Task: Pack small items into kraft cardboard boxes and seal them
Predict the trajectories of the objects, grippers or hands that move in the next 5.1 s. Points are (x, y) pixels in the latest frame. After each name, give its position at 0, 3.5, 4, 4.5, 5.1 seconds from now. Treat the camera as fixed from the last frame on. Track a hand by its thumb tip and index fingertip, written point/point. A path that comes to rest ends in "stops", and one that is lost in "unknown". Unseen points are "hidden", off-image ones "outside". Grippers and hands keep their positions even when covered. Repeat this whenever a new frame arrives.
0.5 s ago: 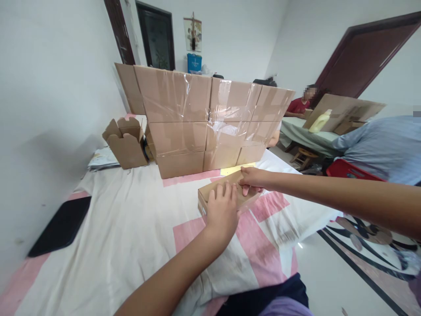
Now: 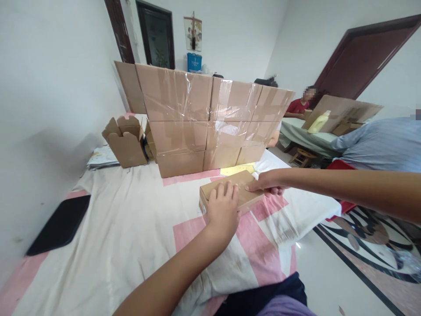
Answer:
kraft cardboard box: (230, 191) (220, 198) (220, 198) (220, 198) (225, 193)
small blue-edged label sticker: hidden hidden hidden (191, 204) (264, 171)
left hand: (240, 210)/(236, 186) (150, 185)/(141, 182) (150, 181)/(143, 181) (192, 202)/(181, 202) (241, 180)/(242, 170)

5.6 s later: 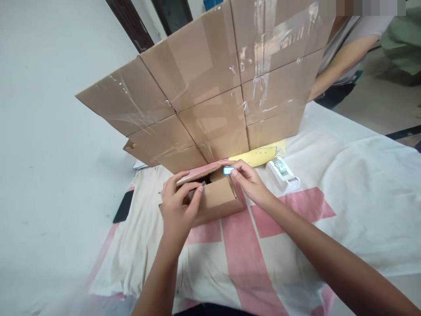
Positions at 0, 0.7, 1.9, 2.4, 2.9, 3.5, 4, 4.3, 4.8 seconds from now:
small blue-edged label sticker: (228, 170) (239, 176) (245, 191) (243, 193) (243, 210) (234, 217) (234, 212) (233, 214) (224, 215)
left hand: (199, 187)/(201, 187) (207, 189)/(211, 186) (210, 198)/(211, 189) (210, 199)/(211, 189) (205, 211)/(203, 194) (221, 218)/(199, 203) (222, 217)/(201, 206) (222, 219)/(201, 206) (215, 222)/(196, 200)
right hand: (233, 169)/(232, 176) (240, 175)/(237, 180) (238, 191)/(239, 195) (235, 191)/(228, 174) (230, 211)/(223, 187) (227, 213)/(219, 190) (227, 211)/(218, 186) (224, 216)/(217, 184) (223, 212)/(218, 181)

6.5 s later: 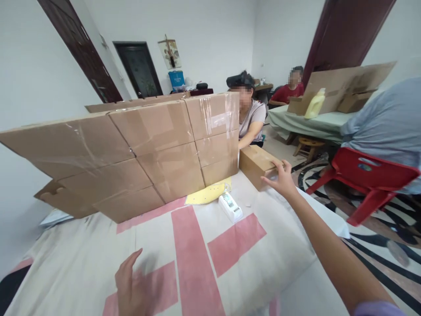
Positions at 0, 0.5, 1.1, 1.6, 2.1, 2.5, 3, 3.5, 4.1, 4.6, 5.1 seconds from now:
kraft cardboard box: (259, 167) (220, 169) hidden hidden hidden hidden hidden hidden hidden hidden hidden
kraft cardboard box: (62, 199) (62, 199) (66, 193) (21, 212) outside outside (118, 294) (136, 310) (130, 300) (142, 289) (149, 284)
white snack packet: (55, 218) (55, 218) hidden hidden (88, 255) (84, 245) outside (122, 258) (125, 307) hidden hidden
left hand: (137, 270)/(142, 254) (94, 267)/(99, 271) unknown
right hand: (261, 178)/(273, 162) (171, 223)/(161, 229) (78, 203)/(90, 189) (57, 232)/(58, 216) outside (133, 304)/(112, 284) (158, 281)/(104, 305) (129, 228)/(110, 223) (145, 254)/(141, 252) (189, 251)/(187, 219) (180, 262)/(163, 259)

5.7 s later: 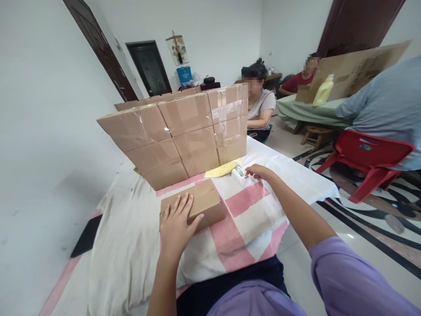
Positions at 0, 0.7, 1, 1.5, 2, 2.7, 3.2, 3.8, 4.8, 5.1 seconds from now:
right hand: (245, 172)/(247, 174) (241, 170)/(241, 172) (242, 172)/(243, 176) (244, 178)/(248, 181) (245, 181)/(247, 184) (212, 189)/(218, 194) (201, 193)/(202, 191) (211, 204)/(221, 198) (255, 165)/(256, 166) (254, 169)/(253, 170)

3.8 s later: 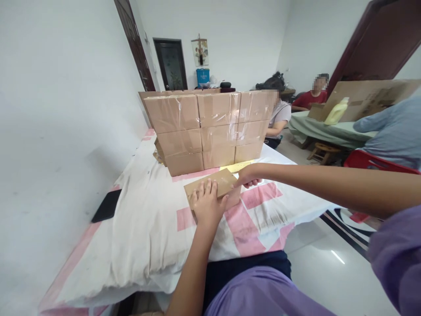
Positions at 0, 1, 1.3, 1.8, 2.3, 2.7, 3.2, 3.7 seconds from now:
kraft cardboard box: (214, 190) (234, 182) (235, 179) (241, 176) (245, 173) (244, 175) (244, 174) (237, 179)
small blue-edged label sticker: (265, 171) (265, 171) (266, 170) (241, 188) (236, 187) (235, 188) (237, 186) hidden
left hand: (224, 195)/(215, 180) (220, 200)/(218, 184) (220, 200)/(217, 183) (215, 203)/(215, 184) stops
right hand: (234, 192)/(245, 187) (271, 167)/(270, 168) (269, 170)/(267, 172) (241, 188)/(243, 190) (236, 192)/(234, 192) (238, 201)/(230, 187) (239, 204)/(231, 192) (235, 206)/(229, 185)

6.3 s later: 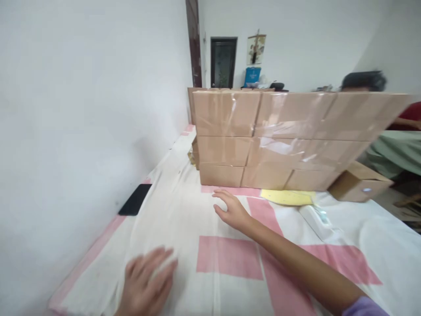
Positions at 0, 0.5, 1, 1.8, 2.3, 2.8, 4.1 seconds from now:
kraft cardboard box: (195, 153) (196, 141) (197, 141) (185, 268) (304, 265) (304, 253) (347, 313)
blue snack packet: (191, 155) (189, 149) (187, 145) outside (251, 299) (240, 307) (354, 272)
right hand: (216, 205)/(211, 196) (185, 153)/(196, 144) (189, 150)/(190, 151) (230, 288)/(221, 285) (334, 282)/(313, 276) (317, 286)/(307, 259) (324, 292)/(330, 255)

